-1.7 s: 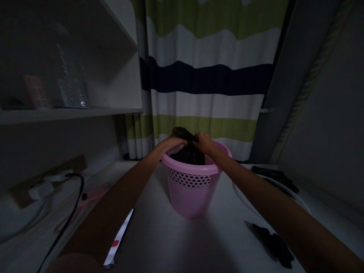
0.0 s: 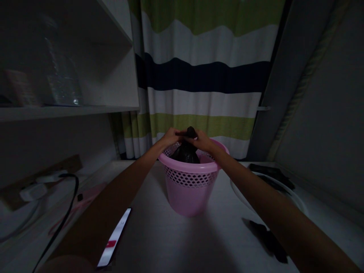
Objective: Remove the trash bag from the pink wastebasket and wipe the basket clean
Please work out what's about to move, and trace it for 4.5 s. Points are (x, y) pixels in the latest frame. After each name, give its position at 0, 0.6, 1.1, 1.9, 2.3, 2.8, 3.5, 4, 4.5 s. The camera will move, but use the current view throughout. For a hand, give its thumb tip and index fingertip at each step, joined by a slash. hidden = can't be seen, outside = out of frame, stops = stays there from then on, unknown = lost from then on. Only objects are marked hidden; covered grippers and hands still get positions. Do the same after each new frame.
left hand: (185, 139)/(187, 139) (185, 138)/(185, 139) (185, 143)/(190, 139) (190, 148)/(190, 148) (192, 146)/(194, 143) (191, 148)/(191, 146) (188, 151)/(187, 150) stops
right hand: (189, 139)/(184, 133) (193, 131)/(191, 133) (195, 134)/(189, 135) stops

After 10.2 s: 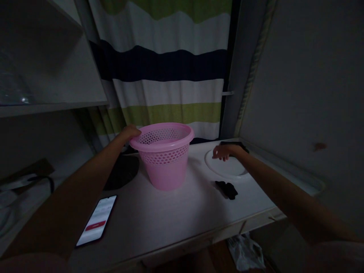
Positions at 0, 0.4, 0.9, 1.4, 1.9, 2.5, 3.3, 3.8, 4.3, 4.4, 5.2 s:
pink plastic wastebasket: (164, 155) (165, 156) (160, 164) (154, 182) (165, 188) (162, 187) (161, 187) (163, 189) (158, 185) (159, 187) (161, 197)
small black cloth: (227, 189) (224, 187) (205, 141) (192, 215) (181, 243) (183, 255) (181, 260) (147, 271) (181, 255) (169, 266) (139, 272)
left hand: (141, 134)/(141, 134) (140, 139)/(143, 144) (138, 155)/(145, 156) (139, 215)/(142, 197) (153, 229)/(147, 201) (144, 227)/(145, 207) (133, 223)/(140, 206) (135, 223)/(147, 210) (129, 221)/(140, 202) (130, 221)/(142, 201) (131, 221)/(148, 229)
right hand: (214, 157)/(216, 158) (227, 187)/(221, 183) (202, 144)/(202, 140) (189, 209)/(185, 194) (182, 236)/(182, 220) (194, 240)/(172, 226) (186, 246)/(175, 229) (159, 259)/(143, 238) (191, 242)/(173, 230) (182, 247)/(163, 235) (162, 259)/(133, 249)

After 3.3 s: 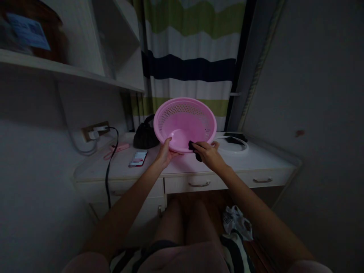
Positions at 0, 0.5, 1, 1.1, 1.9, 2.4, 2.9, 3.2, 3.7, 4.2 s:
small black cloth: (195, 149) (180, 150) (194, 147) (189, 149) (178, 146) (190, 145) (174, 146) (188, 148) (173, 148) (174, 147)
left hand: (171, 139)/(173, 137) (173, 139)/(177, 139) (170, 138)/(173, 136) (171, 137)/(174, 135) (172, 135)/(180, 139) (166, 132)/(176, 135) (168, 133)/(178, 139) (168, 134)/(178, 136) (165, 135)/(177, 140) (165, 136)/(179, 140)
right hand: (196, 149)/(191, 144) (183, 153)/(176, 144) (199, 149)/(190, 145) (194, 150)/(186, 144) (185, 153)/(173, 144) (202, 153)/(187, 150) (186, 153)/(172, 151) (199, 155)/(185, 152) (176, 155)/(170, 148) (176, 149)/(167, 145)

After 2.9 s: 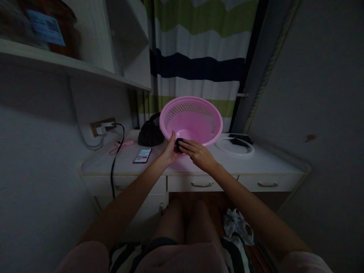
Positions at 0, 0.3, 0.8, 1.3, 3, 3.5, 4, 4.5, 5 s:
small black cloth: (179, 144) (194, 147) (178, 146) (180, 145) (179, 144) (197, 150) (196, 149) (200, 153) (184, 147)
left hand: (174, 131)/(184, 138) (173, 132)/(183, 134) (170, 133)/(182, 139) (170, 134)/(184, 139) (177, 136)/(179, 137) (176, 136)/(179, 135) (177, 136)/(179, 135) (176, 138)/(177, 137) (179, 136)/(179, 136)
right hand: (191, 152)/(177, 149) (204, 154)/(189, 150) (180, 153)/(175, 146) (181, 148)/(172, 143) (182, 151)/(175, 143) (204, 153)/(193, 149) (200, 150)/(193, 143) (201, 152)/(196, 147) (185, 151)/(182, 144)

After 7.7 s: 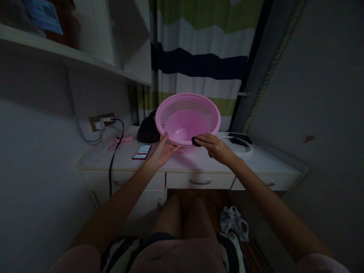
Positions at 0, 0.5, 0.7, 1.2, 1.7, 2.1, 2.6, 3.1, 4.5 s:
small black cloth: (197, 141) (181, 141) (190, 143) (209, 130) (193, 139) (211, 131) (186, 143) (187, 146) (174, 141)
right hand: (205, 144)/(193, 140) (186, 146)/(180, 136) (195, 145)/(186, 139) (210, 139)/(204, 128) (202, 143)/(190, 134) (216, 131)/(206, 124) (185, 142)/(183, 137) (187, 148)/(184, 141) (182, 148)/(172, 147)

